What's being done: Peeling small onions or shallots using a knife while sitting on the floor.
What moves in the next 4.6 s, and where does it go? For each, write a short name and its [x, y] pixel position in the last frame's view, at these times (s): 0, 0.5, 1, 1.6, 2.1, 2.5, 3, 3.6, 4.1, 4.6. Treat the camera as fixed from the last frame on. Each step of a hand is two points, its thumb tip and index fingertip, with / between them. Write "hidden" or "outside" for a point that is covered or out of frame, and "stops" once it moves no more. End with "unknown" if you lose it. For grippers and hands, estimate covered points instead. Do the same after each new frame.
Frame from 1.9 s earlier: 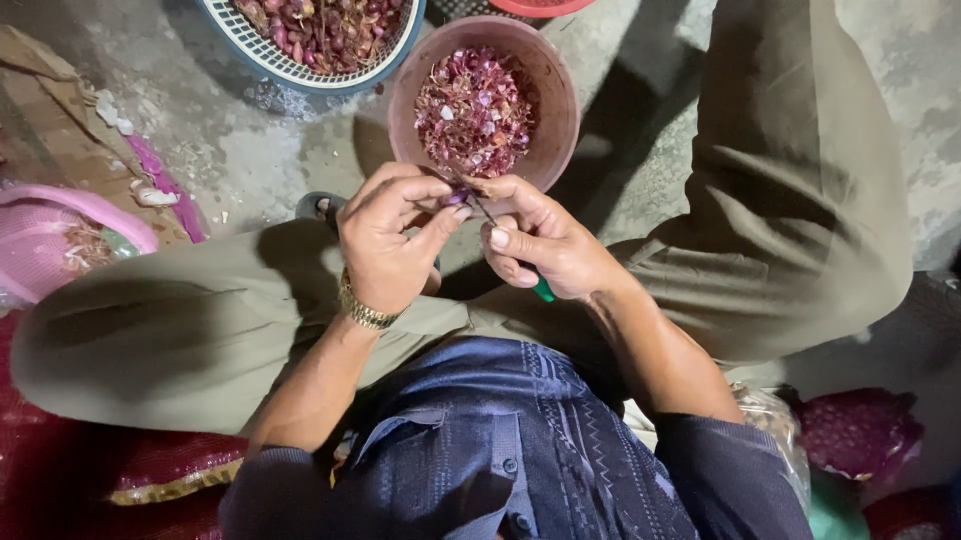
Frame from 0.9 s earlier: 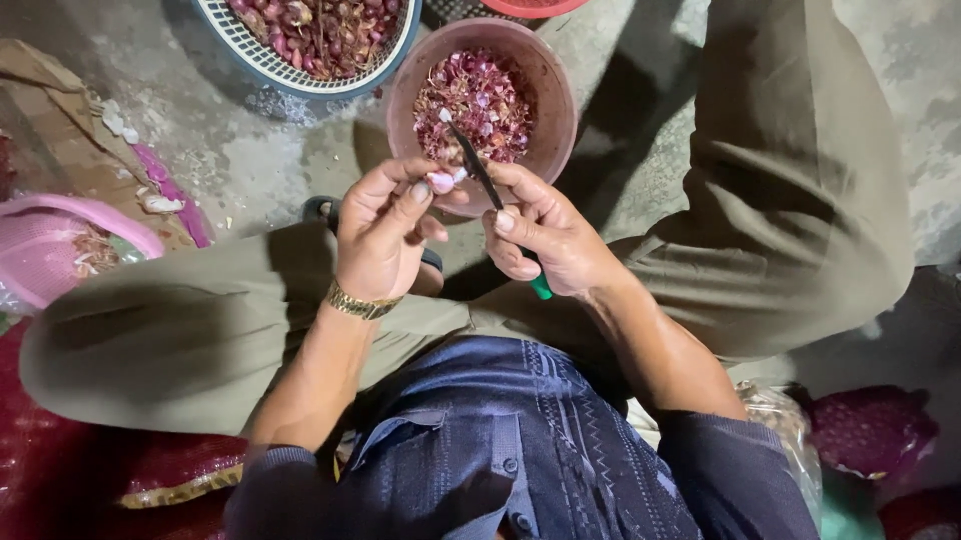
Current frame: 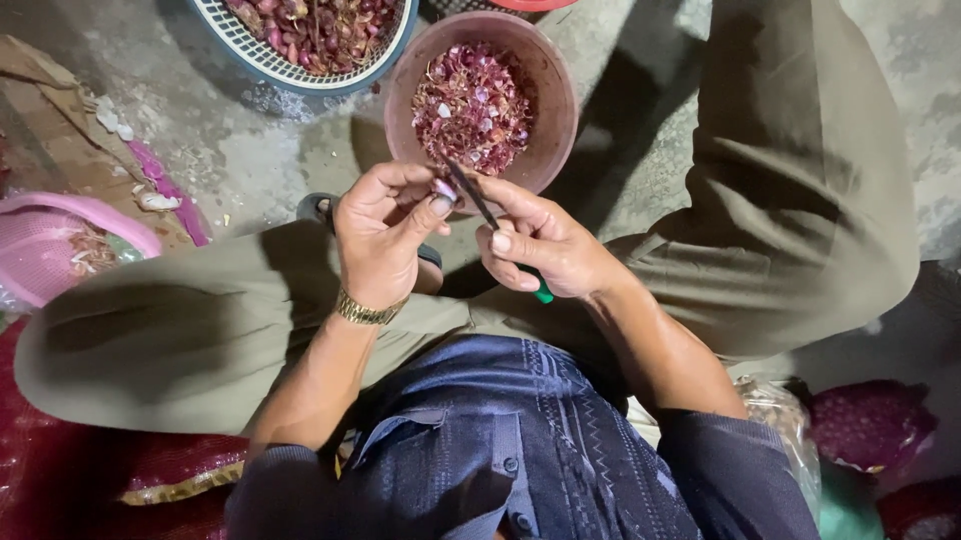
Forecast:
green-handled knife: [494, 225] [490, 227] [487, 231] [493, 206] [500, 206] [497, 217] [498, 220] [496, 217] [497, 205] [523, 180]
small purple shallot: [444, 191] [440, 190] [443, 183] [444, 182] [447, 183] [450, 186] [448, 187] [438, 179] [432, 177] [474, 209]
left hand: [447, 203]/[430, 178] [445, 202]/[423, 181] [450, 200]/[429, 173] [453, 200]/[431, 175] [448, 197]/[436, 169] [445, 196]/[437, 174] [437, 194]/[437, 170] [434, 193]/[422, 166] [428, 190]/[421, 163] [474, 220]/[475, 198]
right hand: [493, 237]/[465, 165] [485, 232]/[458, 167] [484, 244]/[457, 157] [491, 220]/[470, 150] [500, 218]/[479, 151] [499, 231]/[475, 159] [498, 234]/[464, 171] [495, 233]/[473, 151] [492, 213]/[478, 144] [489, 214]/[517, 108]

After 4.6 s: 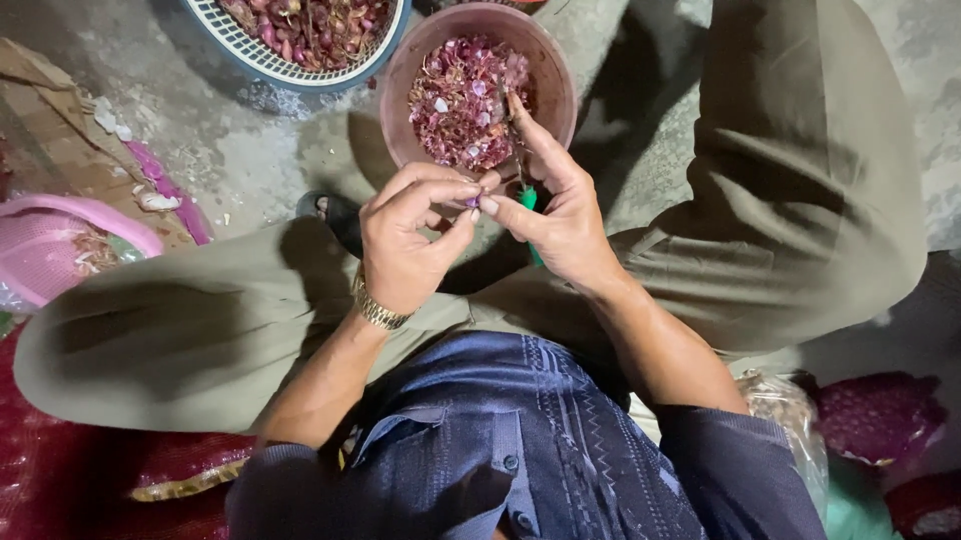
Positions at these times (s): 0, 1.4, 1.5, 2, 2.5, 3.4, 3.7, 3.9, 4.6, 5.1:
green-handled knife: [521, 172] [524, 163] [524, 163] [527, 175] [522, 178] [483, 219] [490, 216] [491, 210] [486, 215] [494, 209]
small purple shallot: [471, 202] [476, 202] [475, 200] [471, 206] [453, 181] [432, 181] [437, 180] stops
left hand: [471, 215]/[472, 191] [474, 219]/[473, 196] [473, 218]/[474, 195] [468, 220]/[469, 191] [452, 199]/[446, 166] [435, 192]/[418, 175] [439, 190]/[429, 169] stops
right hand: [487, 208]/[514, 99] [488, 213]/[515, 106] [487, 215]/[516, 105] [499, 217]/[515, 105] [493, 195]/[504, 104] [477, 230]/[446, 161] [487, 221]/[464, 161] [486, 214]/[464, 151] [478, 221]/[451, 150] [483, 209]/[467, 137]

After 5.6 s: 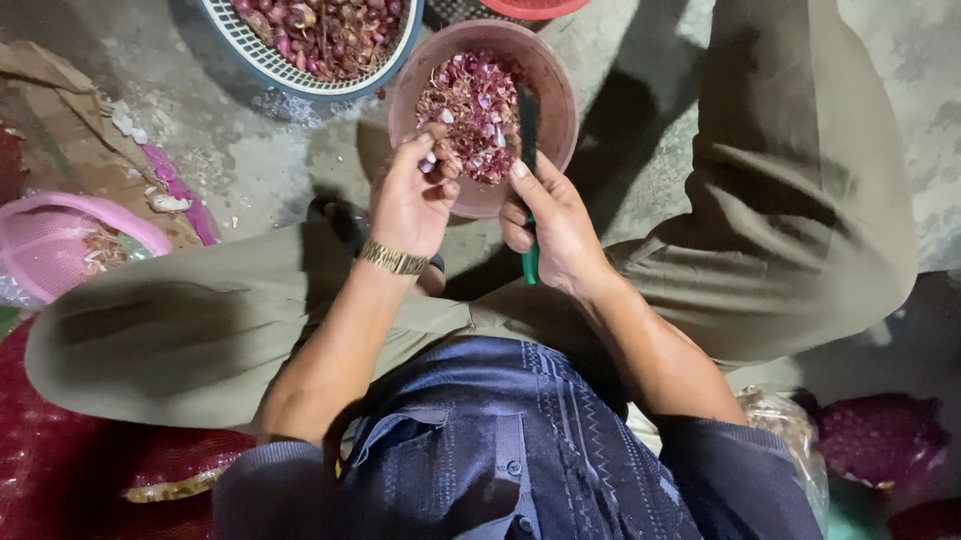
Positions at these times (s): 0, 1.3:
green-handled knife: [529, 186] [571, 167]
left hand: [427, 136]/[441, 129] outside

